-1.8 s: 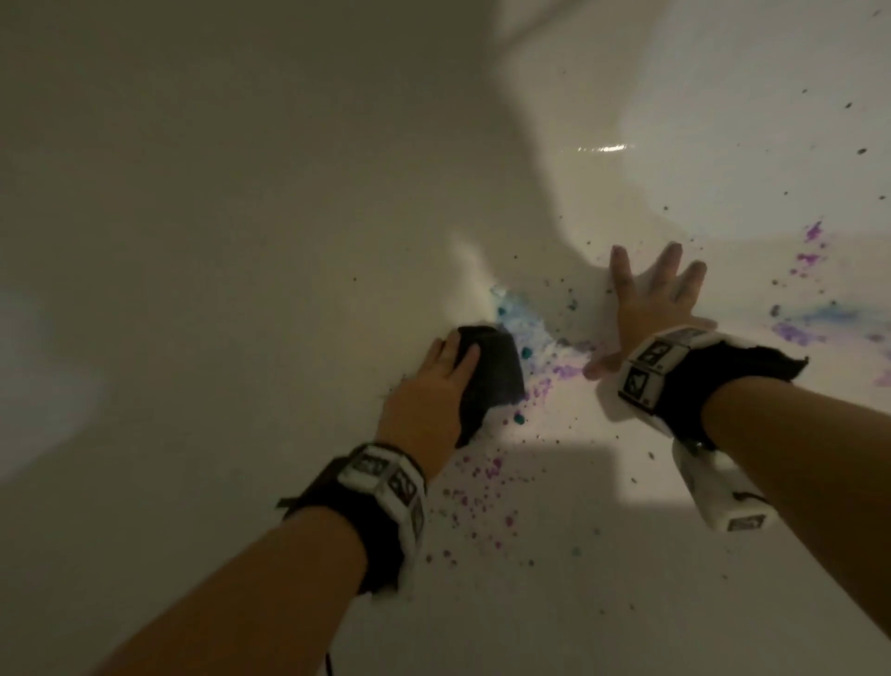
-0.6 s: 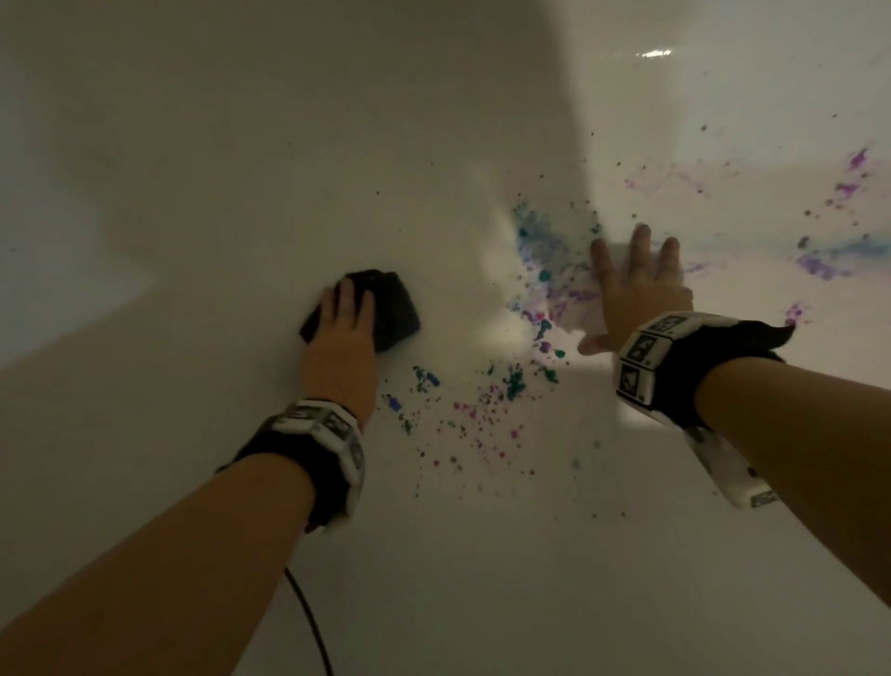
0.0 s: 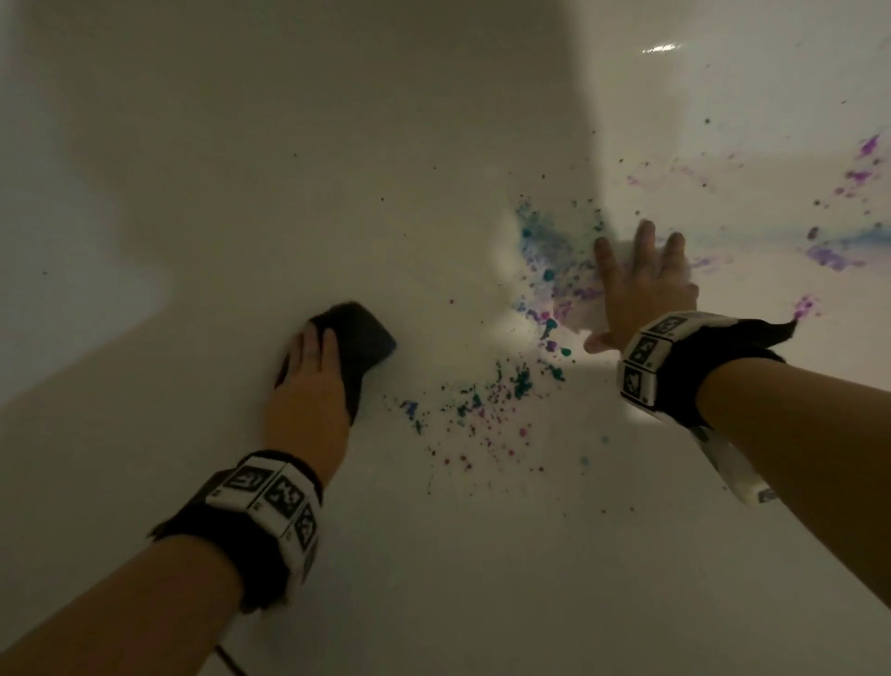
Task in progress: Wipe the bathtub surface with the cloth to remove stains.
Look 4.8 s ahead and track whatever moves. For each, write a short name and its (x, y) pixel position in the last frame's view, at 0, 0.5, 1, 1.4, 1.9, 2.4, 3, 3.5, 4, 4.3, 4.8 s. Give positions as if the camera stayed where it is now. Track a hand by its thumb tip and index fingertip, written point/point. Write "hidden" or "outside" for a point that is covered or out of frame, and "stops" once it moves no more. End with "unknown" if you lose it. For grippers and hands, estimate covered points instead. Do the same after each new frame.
dark cleaning cloth: (348, 348) (446, 431) (437, 445) (445, 404) (435, 131) (416, 244) (501, 323) (410, 103) (393, 84) (459, 158) (385, 4)
left hand: (339, 382)/(326, 316) (422, 429)/(415, 421) (453, 470)/(441, 466) (425, 398)/(415, 411) (434, 171)/(434, 117) (397, 250)/(407, 197) (484, 296)/(501, 279) (377, 65)/(337, 30) (430, 150)/(417, 71) (457, 193)/(475, 141) (380, 63)/(374, 12)

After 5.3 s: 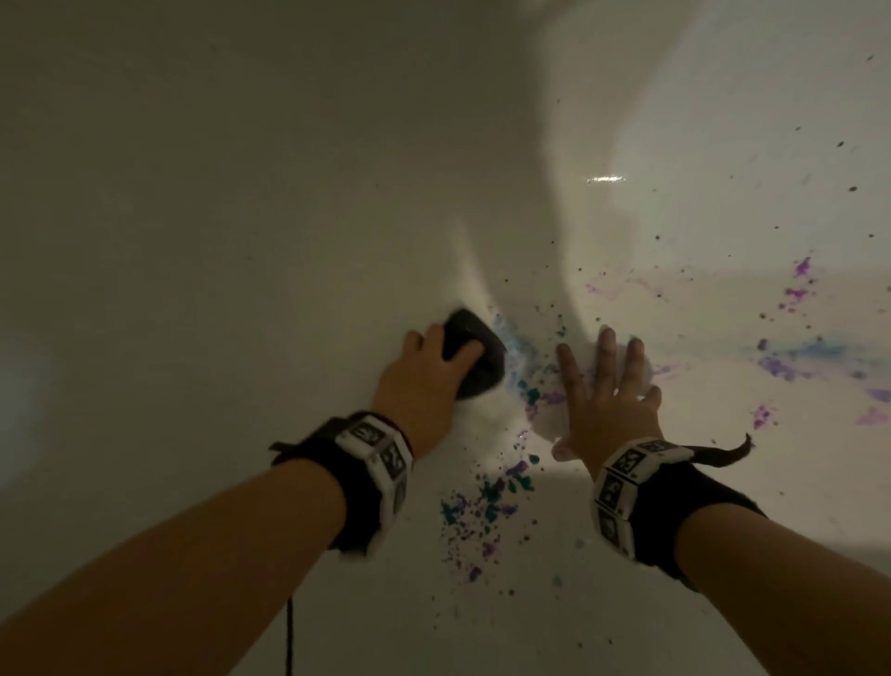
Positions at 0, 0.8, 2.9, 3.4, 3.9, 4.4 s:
dark cleaning cloth: (471, 353) (501, 421) (449, 627) (438, 560) (464, 618) (493, 529)
left hand: (445, 381)/(474, 330) (490, 460)/(494, 409) (468, 615)/(434, 571) (355, 437)/(394, 375) (364, 445)/(391, 394) (366, 451)/(392, 395)
right hand: (543, 449)/(571, 340) (547, 448)/(567, 339) (512, 545)/(491, 502) (425, 610)/(406, 511) (460, 617)/(409, 555) (481, 539)/(475, 490)

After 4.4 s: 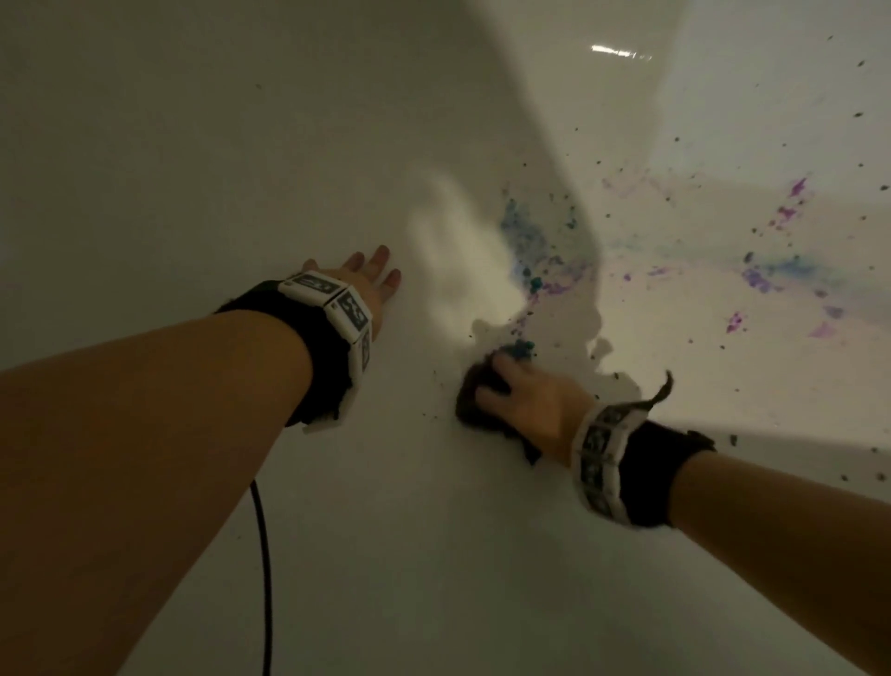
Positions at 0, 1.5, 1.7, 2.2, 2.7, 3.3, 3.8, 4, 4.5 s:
dark cleaning cloth: (487, 400) (571, 222) (574, 29) (544, 281) outside outside (573, 260) outside (545, 223)
left hand: (368, 320)/(394, 272) (409, 262)/(428, 187) (427, 292)/(420, 180) (420, 281)/(419, 179) (419, 270)/(417, 171) (414, 269)/(415, 170) (418, 268)/(416, 167) (418, 272)/(418, 173) (418, 276)/(418, 177)
right hand: (478, 405)/(471, 368) (588, 222)/(594, 187) (601, 65)/outside (554, 293)/(527, 278) outside (599, 0)/outside (558, 239)/(539, 236) outside (536, 201)/(507, 204)

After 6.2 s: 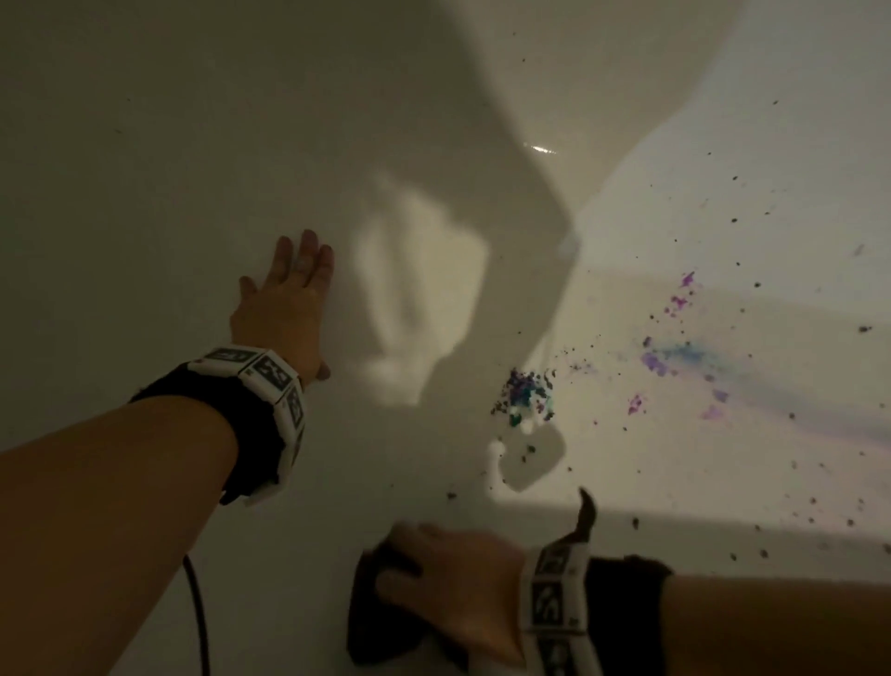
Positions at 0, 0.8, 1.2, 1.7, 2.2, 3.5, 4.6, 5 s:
dark cleaning cloth: (390, 606) (365, 594) (465, 410) outside (539, 415) hidden hidden outside
right hand: (387, 574)/(380, 533) (367, 588)/(363, 555) (457, 399)/(457, 392) (398, 660)/(357, 616) (544, 427)/(538, 380) unknown

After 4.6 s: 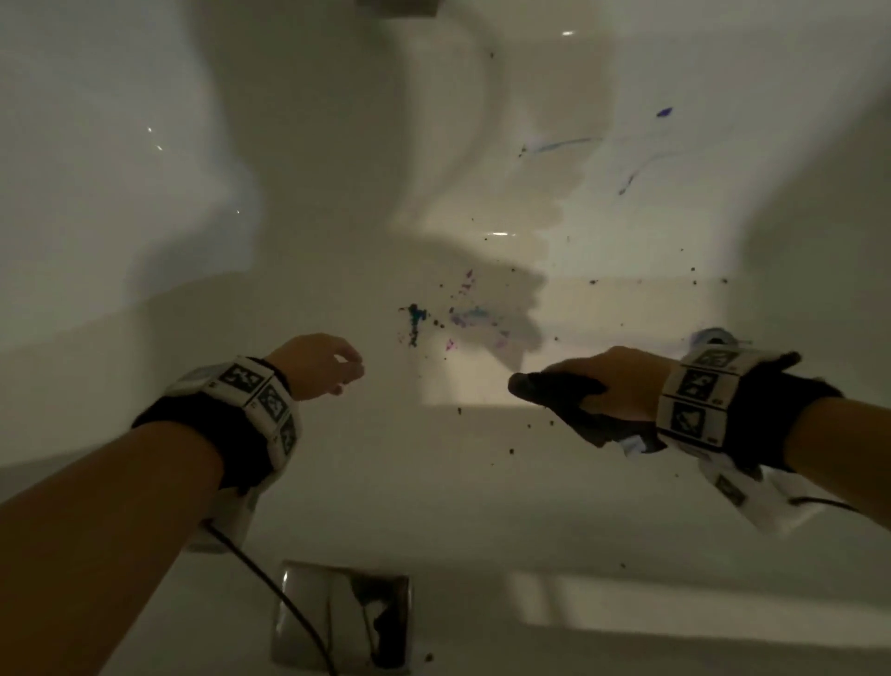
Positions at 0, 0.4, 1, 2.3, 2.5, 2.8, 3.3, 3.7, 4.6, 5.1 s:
dark cleaning cloth: (582, 404) (539, 490) (475, 459) (393, 395) (403, 367) (410, 337) (425, 307) (368, 328) (358, 244) (435, 273)
left hand: (366, 365)/(362, 367) (351, 369)/(351, 358) (372, 374)/(368, 326) (363, 381)/(356, 315) (362, 382)/(356, 315) (361, 382)/(356, 316) (360, 382)/(356, 315) (360, 381)/(356, 316) (355, 372)/(354, 311) (361, 376)/(353, 309)
right hand: (529, 379)/(545, 400) (542, 488)/(513, 476) (477, 456)/(471, 448) (396, 410)/(374, 388) (401, 382)/(384, 355) (413, 348)/(406, 317) (423, 322)/(421, 290) (370, 338)/(361, 311) (353, 255)/(342, 244) (438, 284)/(426, 270)

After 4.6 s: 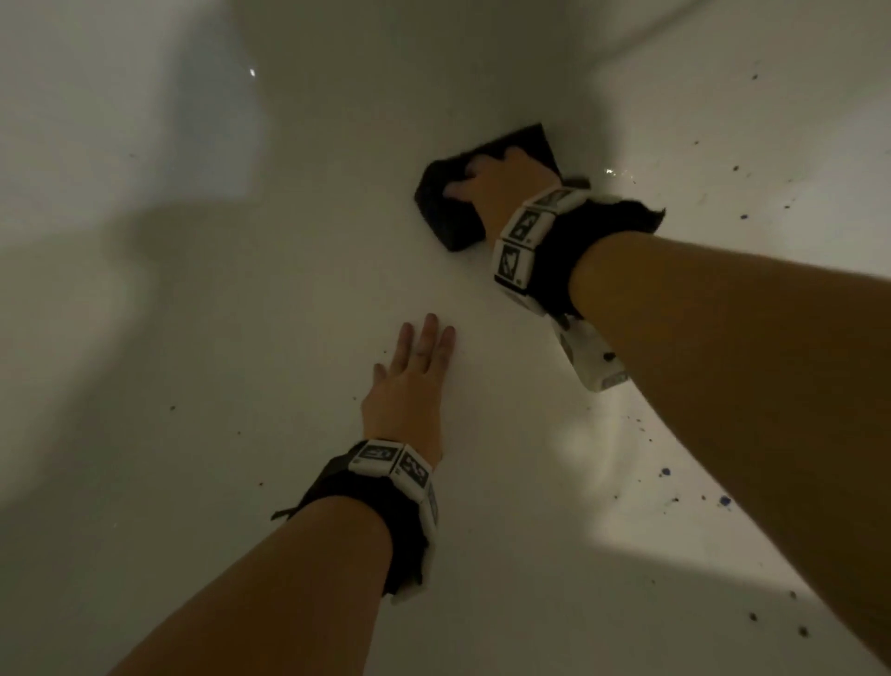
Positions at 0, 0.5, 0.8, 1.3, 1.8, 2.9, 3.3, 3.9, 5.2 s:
dark cleaning cloth: (480, 184) (647, 281) (707, 165) (597, 224) (433, 141) (608, 363) (487, 506) (700, 340) (748, 458)
left hand: (428, 434)/(447, 319) (439, 448)/(449, 318) (437, 452)/(439, 319) (433, 433)/(445, 313) (426, 416)/(441, 313) (426, 431)/(446, 319) (440, 438)/(447, 322) (438, 455)/(448, 322) (713, 495)/(708, 468)
right hand: (469, 206)/(448, 178) (646, 307)/(629, 271) (720, 189)/(712, 135) (612, 221)/(586, 197) (432, 138)/(408, 93) (607, 369)/(580, 362) (504, 517)/(482, 467) (728, 335)/(724, 295) (787, 372)/(756, 331)

